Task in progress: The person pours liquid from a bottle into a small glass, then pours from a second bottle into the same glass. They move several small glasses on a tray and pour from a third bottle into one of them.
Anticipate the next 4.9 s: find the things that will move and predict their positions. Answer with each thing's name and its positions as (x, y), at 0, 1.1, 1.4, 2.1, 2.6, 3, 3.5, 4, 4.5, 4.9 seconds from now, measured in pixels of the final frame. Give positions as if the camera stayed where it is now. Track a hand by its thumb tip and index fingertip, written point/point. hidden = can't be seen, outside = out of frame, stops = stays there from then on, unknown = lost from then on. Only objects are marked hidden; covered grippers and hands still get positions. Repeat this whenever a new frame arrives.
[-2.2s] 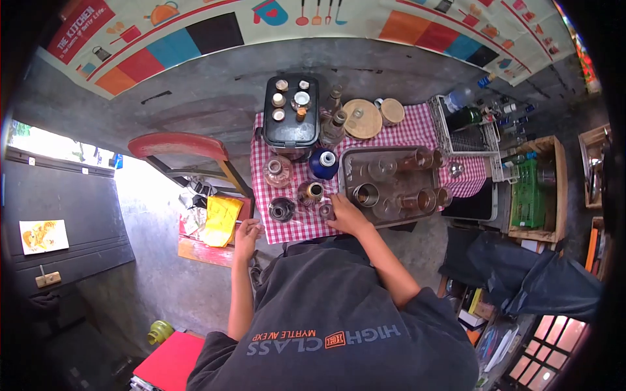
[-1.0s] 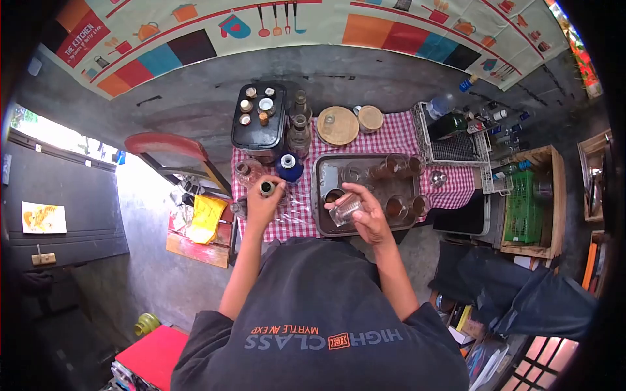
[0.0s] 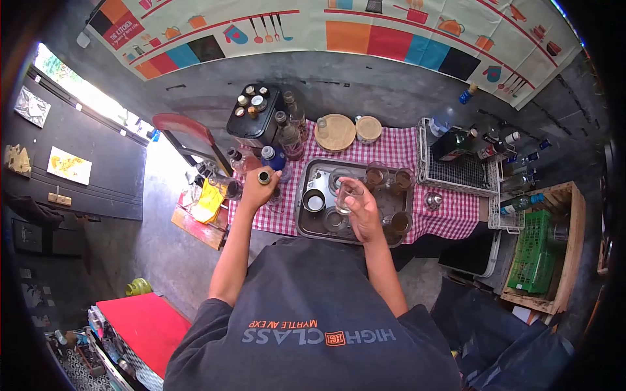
dark wine bottle with gold neck: (267, 182) (304, 217) (294, 217) (283, 228) (279, 230) (275, 229) (271, 229) (294, 231) (296, 232) (277, 218)
small clear measuring glass: (349, 195) (370, 217) (379, 220) (375, 235) (370, 238) (369, 238) (366, 239) (368, 238) (359, 234) (343, 224)
left hand: (279, 174)/(271, 183) (347, 220)/(339, 221) (347, 227)/(341, 222) (344, 243)/(331, 234) (342, 246)/(330, 235) (341, 247)/(329, 235) (341, 249)/(329, 236) (344, 243)/(332, 234) (332, 235)/(325, 234) (295, 212)/(285, 219)
right hand: (345, 200)/(341, 181) (362, 232)/(368, 202) (368, 235)/(376, 204) (362, 249)/(371, 220) (359, 253)/(366, 224) (357, 254)/(364, 224) (357, 255)/(362, 226) (356, 254)/(364, 224) (346, 248)/(354, 220) (331, 235)/(341, 212)

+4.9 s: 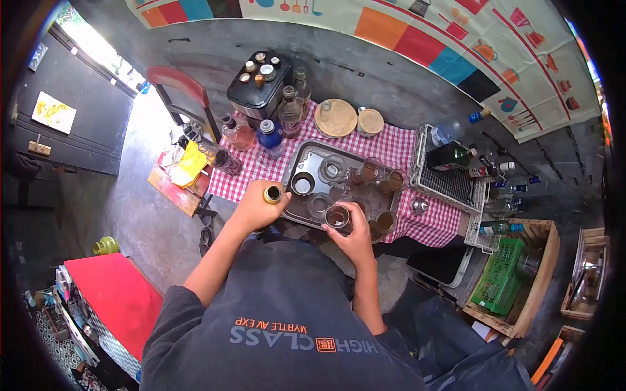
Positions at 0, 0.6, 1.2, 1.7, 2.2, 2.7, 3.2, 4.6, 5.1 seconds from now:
dark wine bottle with gold neck: (268, 198) (248, 177) (243, 164) (244, 164) (244, 164) (245, 164) (246, 165) (271, 167) (275, 170)
small clear measuring glass: (337, 217) (308, 189) (305, 182) (303, 180) (305, 180) (306, 182) (307, 181) (320, 196) (319, 196)
left hand: (290, 197)/(278, 202) (269, 172)/(258, 179) (262, 162)/(250, 165) (261, 163)/(252, 164) (262, 161)/(252, 163) (262, 161)/(251, 162) (262, 161)/(250, 164) (288, 168)/(280, 166) (292, 172)/(283, 169)
right hand: (324, 226)/(337, 204) (298, 196)/(310, 180) (298, 189)/(310, 176) (297, 188)/(311, 175) (298, 189)/(312, 174) (300, 192)/(314, 171) (301, 191)/(312, 167) (311, 205)/(324, 184) (309, 205)/(323, 183)

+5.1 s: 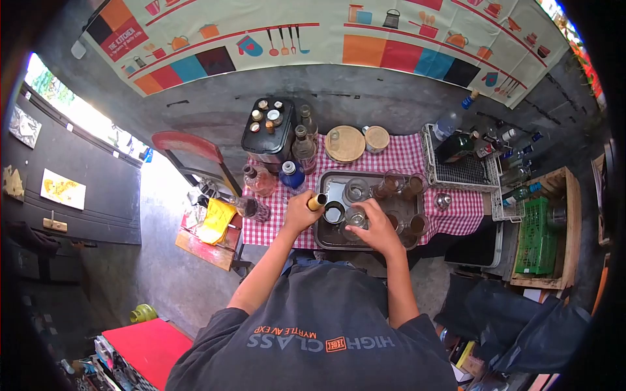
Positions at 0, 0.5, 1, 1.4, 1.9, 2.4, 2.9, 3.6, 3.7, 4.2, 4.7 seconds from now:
dark wine bottle with gold neck: (307, 205) (297, 204) (289, 212) (296, 222) (308, 229) (301, 236) (288, 234) (274, 236) (273, 236) (270, 233) (266, 235)
small clear measuring glass: (356, 218) (361, 211) (355, 211) (359, 214) (368, 220) (367, 229) (364, 231) (359, 231) (358, 231) (353, 230) (349, 232)
left hand: (323, 204)/(314, 203) (312, 204)/(306, 199) (299, 210)/(297, 208) (314, 219)/(313, 218) (333, 234)/(336, 225) (325, 244)/(320, 237) (319, 243)/(310, 234) (312, 244)/(302, 235) (310, 243)/(302, 236) (306, 243)/(298, 235) (304, 245)/(296, 236)
right hand: (348, 228)/(355, 205) (353, 224)/(361, 200) (348, 224)/(355, 199) (349, 229)/(356, 199) (356, 237)/(363, 203) (357, 244)/(363, 211) (353, 246)/(360, 215) (349, 244)/(352, 215) (349, 244)/(351, 216) (345, 244)/(348, 215) (340, 246)/(343, 217)

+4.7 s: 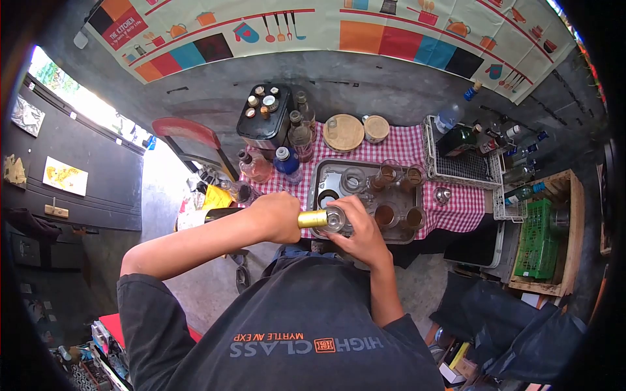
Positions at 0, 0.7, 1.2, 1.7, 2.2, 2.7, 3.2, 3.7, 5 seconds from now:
dark wine bottle with gold neck: (252, 219) (254, 218) (256, 218) (258, 217) (258, 218) (256, 216) (252, 215) (260, 218) (282, 210)
small clear measuring glass: (336, 219) (338, 219) (340, 219) (343, 217) (341, 220) (338, 218) (333, 216) (333, 216) (334, 196)
left hand: (290, 230)/(283, 221) (291, 228)/(284, 221) (294, 227)/(286, 220) (296, 228)/(289, 219) (297, 229)/(289, 221) (295, 226)/(287, 219) (291, 225)/(283, 218) (292, 222)/(288, 217) (301, 207)/(296, 205)
right hand: (326, 233)/(330, 204) (330, 233)/(332, 204) (332, 232)/(335, 203) (334, 231)/(337, 203) (333, 233)/(337, 205) (330, 232)/(333, 205) (325, 231)/(328, 203) (322, 230)/(326, 202) (330, 205)/(334, 187)

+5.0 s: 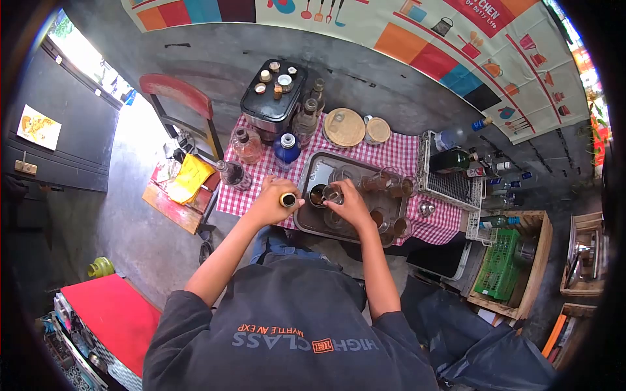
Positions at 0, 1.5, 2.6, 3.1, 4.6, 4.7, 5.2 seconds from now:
dark wine bottle with gold neck: (281, 202) (273, 193) (274, 192) (275, 192) (271, 199) (269, 199) (286, 204)
small clear measuring glass: (333, 195) (320, 192) (324, 193) (325, 193) (335, 204) (336, 206) (366, 218)
left hand: (301, 203)/(295, 200) (286, 192)/(284, 179) (285, 190)/(282, 180) (288, 192)/(284, 181) (296, 208)/(296, 204) (296, 210)/(297, 205) (321, 218)/(312, 209)
right hand: (326, 203)/(334, 185) (317, 203)/(322, 183) (321, 204)/(325, 181) (322, 203)/(324, 178) (318, 216)/(334, 182) (321, 220)/(335, 185) (350, 231)/(365, 197)

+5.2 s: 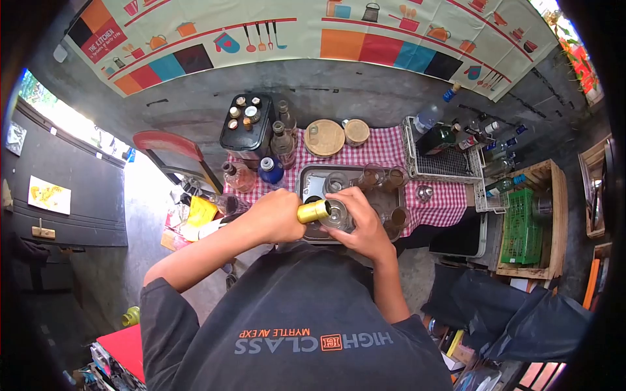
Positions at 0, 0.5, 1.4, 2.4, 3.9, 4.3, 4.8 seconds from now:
dark wine bottle with gold neck: (264, 219) (281, 219) (274, 220) (267, 224) (265, 227) (277, 218) (274, 205)
small clear measuring glass: (335, 215) (363, 215) (361, 219) (356, 221) (350, 221) (344, 220) (326, 216)
left hand: (297, 224)/(290, 218) (320, 223)/(308, 218) (314, 229)/(304, 221) (310, 233)/(298, 226) (304, 234)/(294, 228) (302, 221)/(295, 217) (292, 205)/(289, 205)
right hand: (325, 231)/(328, 196) (353, 228)/(360, 197) (350, 233)/(355, 203) (346, 235)/(349, 206) (340, 237)/(343, 209) (333, 234)/(339, 206) (316, 227)/(323, 204)

